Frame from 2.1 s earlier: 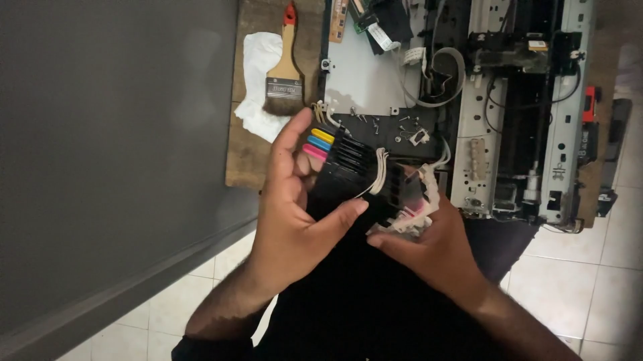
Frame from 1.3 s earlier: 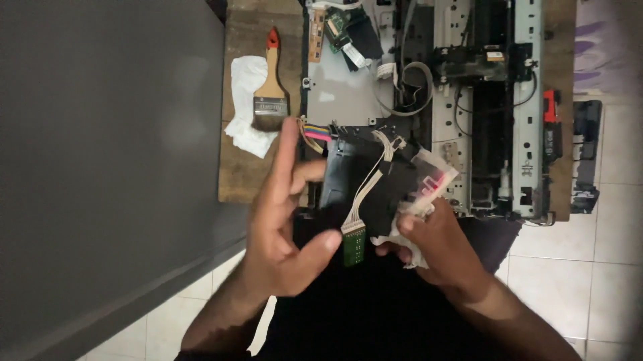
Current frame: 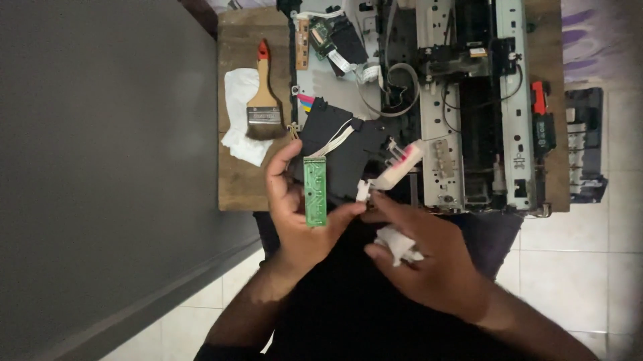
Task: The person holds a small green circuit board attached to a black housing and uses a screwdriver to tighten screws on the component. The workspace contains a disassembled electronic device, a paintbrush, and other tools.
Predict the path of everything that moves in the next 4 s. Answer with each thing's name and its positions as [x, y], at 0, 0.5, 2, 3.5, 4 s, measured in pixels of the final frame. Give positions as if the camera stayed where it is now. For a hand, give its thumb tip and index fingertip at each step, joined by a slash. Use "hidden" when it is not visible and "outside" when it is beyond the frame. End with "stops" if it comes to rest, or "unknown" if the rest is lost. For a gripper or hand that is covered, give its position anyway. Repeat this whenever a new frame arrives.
black housing with green circuit board and white plastic part: [342, 158] [345, 154] [334, 182] [345, 193] [348, 206]
crumpled white tissue: [398, 246] [406, 245] outside [547, 43] [547, 43]
left hand: [359, 210]/[297, 145] [366, 205]/[297, 134] [354, 225]/[299, 202] [362, 241]/[313, 204] [362, 252]/[321, 234]
right hand: [368, 251]/[376, 194] [378, 253]/[374, 192] outside [579, 58]/[586, 34] [580, 92]/[579, 87]

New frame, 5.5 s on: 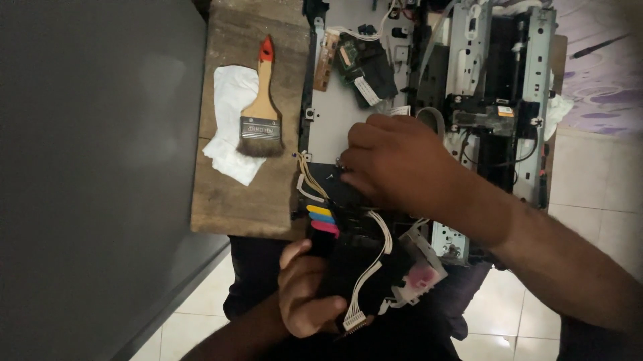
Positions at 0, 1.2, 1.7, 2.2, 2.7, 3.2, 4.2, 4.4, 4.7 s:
black housing with green circuit board and white plastic part: [362, 263] [360, 248] [371, 244] [372, 227] [374, 226] [391, 228] [388, 229] [387, 229] [384, 225]
left hand: [365, 316]/[342, 302] [374, 312]/[336, 286] [392, 302]/[336, 268] [387, 280]/[332, 241] [391, 273]/[332, 230] [406, 270]/[339, 215] [408, 266]/[346, 227] [404, 261]/[348, 227] [400, 256]/[346, 221]
right hand: [348, 179]/[358, 167] [467, 199]/[472, 202] [431, 321]/[425, 298] [403, 309]/[413, 273] [412, 316]/[433, 271] [420, 323]/[441, 260] [409, 318]/[430, 274] [406, 320]/[428, 273] [399, 317]/[414, 264]

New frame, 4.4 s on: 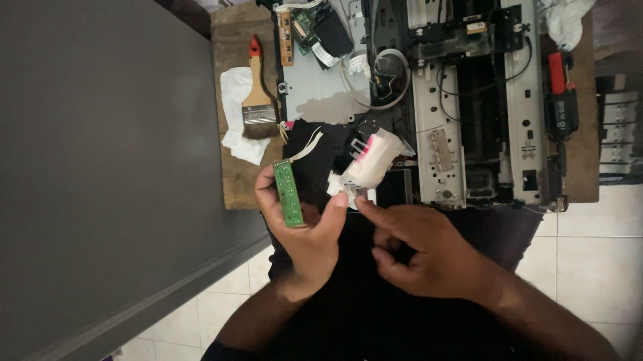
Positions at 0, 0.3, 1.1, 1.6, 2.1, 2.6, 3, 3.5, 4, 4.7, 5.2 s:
right hand: [371, 254]/[362, 200] [370, 255]/[362, 198] [369, 217]/[376, 204] [361, 216]/[363, 208] [349, 204]/[355, 202] stops

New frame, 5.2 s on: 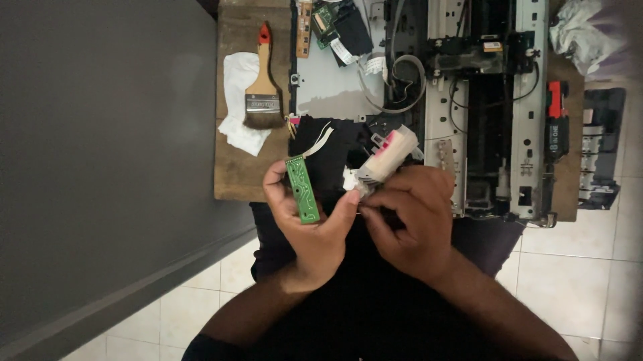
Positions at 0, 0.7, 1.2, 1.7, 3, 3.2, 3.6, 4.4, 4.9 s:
black housing with green circuit board and white plastic part: [329, 160] [329, 161] [328, 162] [327, 162] [309, 163] [299, 164] [314, 169] [338, 171] [336, 187]
crumpled white tissue: [583, 36] [583, 36] [583, 36] [583, 36] outside outside [226, 105] stops
left hand: [355, 191]/[293, 164] [355, 194]/[293, 167] [355, 193]/[292, 166] [353, 192]/[292, 166] [336, 206]/[280, 176] [325, 207]/[278, 177] [330, 208]/[286, 181] [361, 221]/[306, 198] [356, 238]/[304, 214]
right hand: [363, 204]/[371, 201] [361, 204]/[371, 200] [365, 200]/[373, 198] [364, 203]/[374, 202] outside outside [236, 108]/[184, 48] [607, 137]/[634, 114] [573, 127]/[584, 97]

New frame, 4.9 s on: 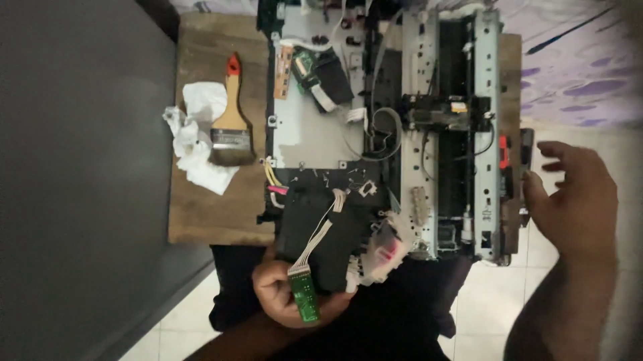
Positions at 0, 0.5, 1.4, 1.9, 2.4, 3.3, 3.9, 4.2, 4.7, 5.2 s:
black housing with green circuit board and white plastic part: [325, 239] [318, 225] [316, 227] [314, 223] [316, 225] [318, 214] [314, 214] [318, 220] [320, 217] [322, 214]
black and red multi-bit screwdriver: [505, 170] [510, 165] [501, 346] [533, 331] outside [531, 229] [527, 206] [573, 248] [434, 321] [412, 325]
left hand: [349, 293]/[293, 272] [344, 282]/[283, 255] [346, 273]/[286, 254] [343, 268]/[284, 249] [347, 268]/[286, 253] [340, 256]/[288, 246] [341, 252]/[283, 235] [343, 255]/[288, 240] [345, 259]/[289, 235] [346, 255]/[290, 234]
right hand: [527, 176]/[534, 150] [499, 170]/[507, 139] outside/[506, 349] [574, 356]/[553, 327] outside [551, 253]/[552, 229] [530, 219]/[531, 184] [576, 253]/[588, 224] [431, 360]/[419, 293] [452, 341]/[420, 304]

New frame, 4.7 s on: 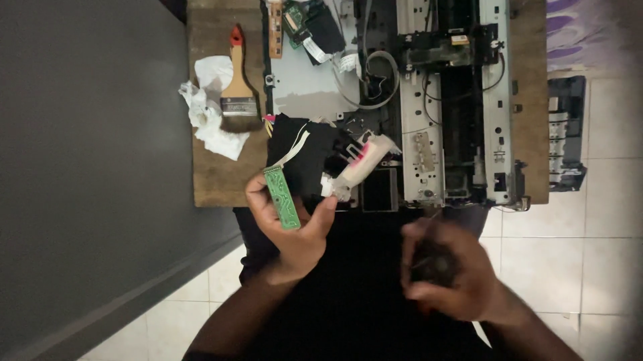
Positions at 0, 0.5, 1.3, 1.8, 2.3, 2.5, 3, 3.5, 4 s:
black and red multi-bit screwdriver: [432, 265] [409, 267] [422, 253] [420, 250] [411, 248] [408, 243] [408, 240] [408, 240] [418, 243]
right hand: [414, 289]/[407, 229] [432, 268]/[407, 240] [410, 268]/[398, 230] [406, 265]/[391, 233] [398, 264]/[387, 227] [396, 260]/[387, 223] [395, 256]/[387, 220] [395, 256]/[385, 220] [407, 256]/[393, 219]

